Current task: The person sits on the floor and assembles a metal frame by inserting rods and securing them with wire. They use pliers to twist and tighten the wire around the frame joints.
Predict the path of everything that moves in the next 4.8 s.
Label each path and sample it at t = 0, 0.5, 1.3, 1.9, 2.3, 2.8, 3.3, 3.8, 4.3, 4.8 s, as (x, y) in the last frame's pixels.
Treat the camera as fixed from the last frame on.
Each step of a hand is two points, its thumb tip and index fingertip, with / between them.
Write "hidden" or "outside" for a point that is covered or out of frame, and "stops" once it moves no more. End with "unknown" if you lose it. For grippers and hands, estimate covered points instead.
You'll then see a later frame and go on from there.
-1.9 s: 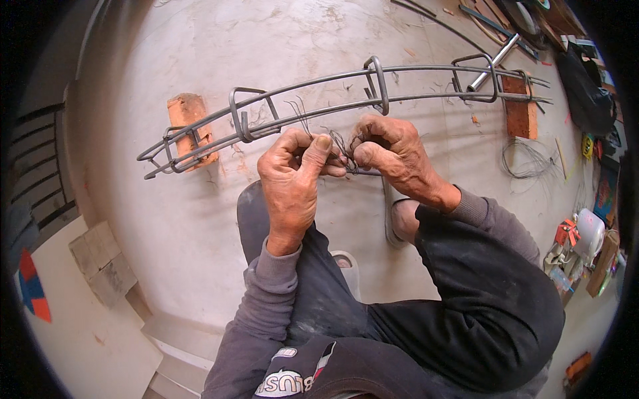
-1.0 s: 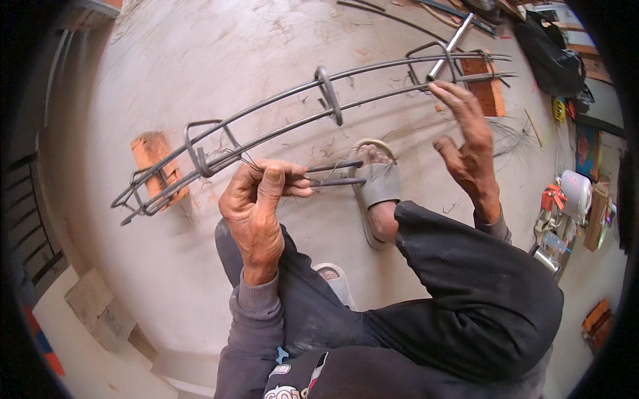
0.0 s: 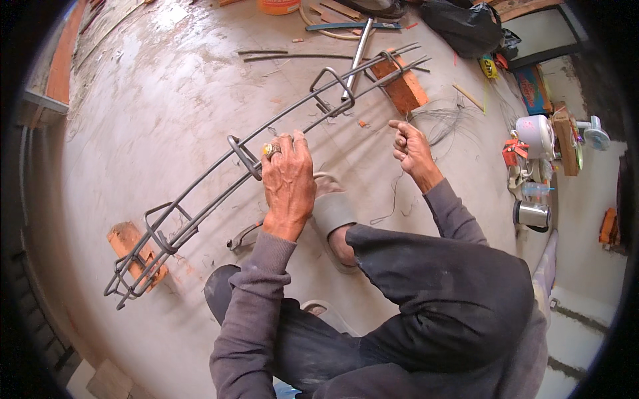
steel rebar frame with stirrups: (255, 155) (257, 152) (275, 138) (276, 134) (278, 132) stops
thin tie wire strand: (395, 190) (397, 153) (410, 137) (407, 128) (407, 126) (408, 127) (408, 129) (417, 137) (417, 163) (415, 164)
left hand: (301, 156)/(298, 133) (298, 139)/(293, 142) (290, 133)/(285, 134) (293, 132)/(286, 132) (293, 129)/(287, 130) (296, 131)/(287, 131) (294, 132)/(289, 133) (298, 130)/(290, 131) (296, 131)/(291, 133) (302, 138)/(294, 138)
right hand: (399, 124)/(392, 125) (409, 91)/(405, 89) (415, 80)/(411, 75) (401, 69)/(398, 69) (408, 68)/(402, 66) (409, 70)/(404, 67) (408, 71)/(403, 68) (424, 75)/(420, 70) (386, 89)/(376, 75) (353, 102)/(349, 89)

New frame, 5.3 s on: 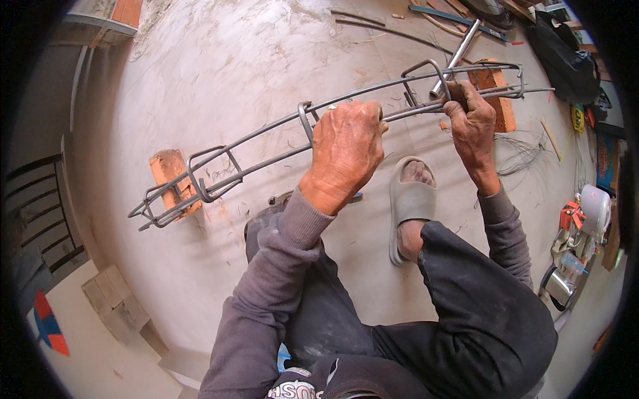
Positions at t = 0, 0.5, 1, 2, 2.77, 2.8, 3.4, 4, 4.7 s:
steel rebar frame with stirrups: (318, 125) (325, 122) (323, 124) (331, 122) stops
thin tie wire strand: (479, 193) (476, 193) (480, 194) (448, 133) (439, 143) (439, 143) (441, 126) (441, 122) (448, 116)
left hand: (382, 127)/(373, 123) (438, 113)/(432, 107) (443, 111)/(435, 105) (430, 109)/(425, 108) (429, 104)/(424, 106) (429, 105)/(425, 107) (433, 104)/(429, 105) (432, 106)/(429, 97) (446, 106)/(435, 105)
right hand: (449, 102)/(447, 88) (449, 100)/(446, 89) (458, 97)/(450, 87) (459, 146)/(451, 149) (439, 122)/(427, 128) (439, 122)/(427, 128) (440, 124)/(428, 132) (443, 127)/(431, 133) (449, 131)/(438, 131)

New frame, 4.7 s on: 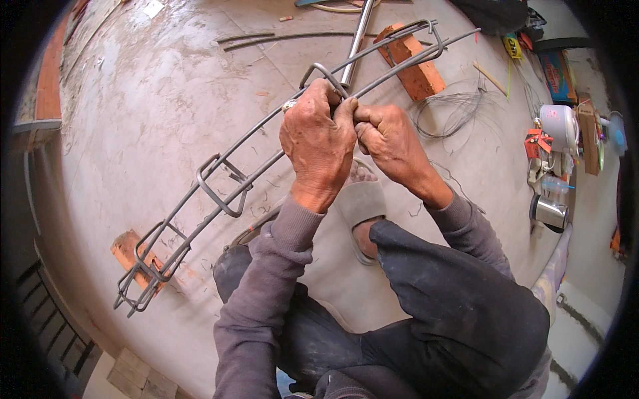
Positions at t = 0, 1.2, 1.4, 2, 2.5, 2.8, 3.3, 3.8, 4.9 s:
thin tie wire strand: (355, 112) hidden hidden (358, 96) (353, 92) (349, 91) (347, 92) (360, 95) (354, 104)
left hand: (349, 102)/(337, 106) (368, 111)/(364, 104) (369, 107)/(362, 100) (353, 108)/(344, 110) (358, 108)/(344, 115) (355, 104)/(342, 113) (352, 105)/(342, 111) stops
right hand: (362, 126)/(351, 131) (401, 91)/(392, 81) (401, 87)/(394, 76) (374, 88)/(372, 87) (352, 66)/(362, 68) (343, 64)/(350, 63) (345, 77)/(347, 76) (380, 121)/(369, 90) (360, 107)/(367, 106)

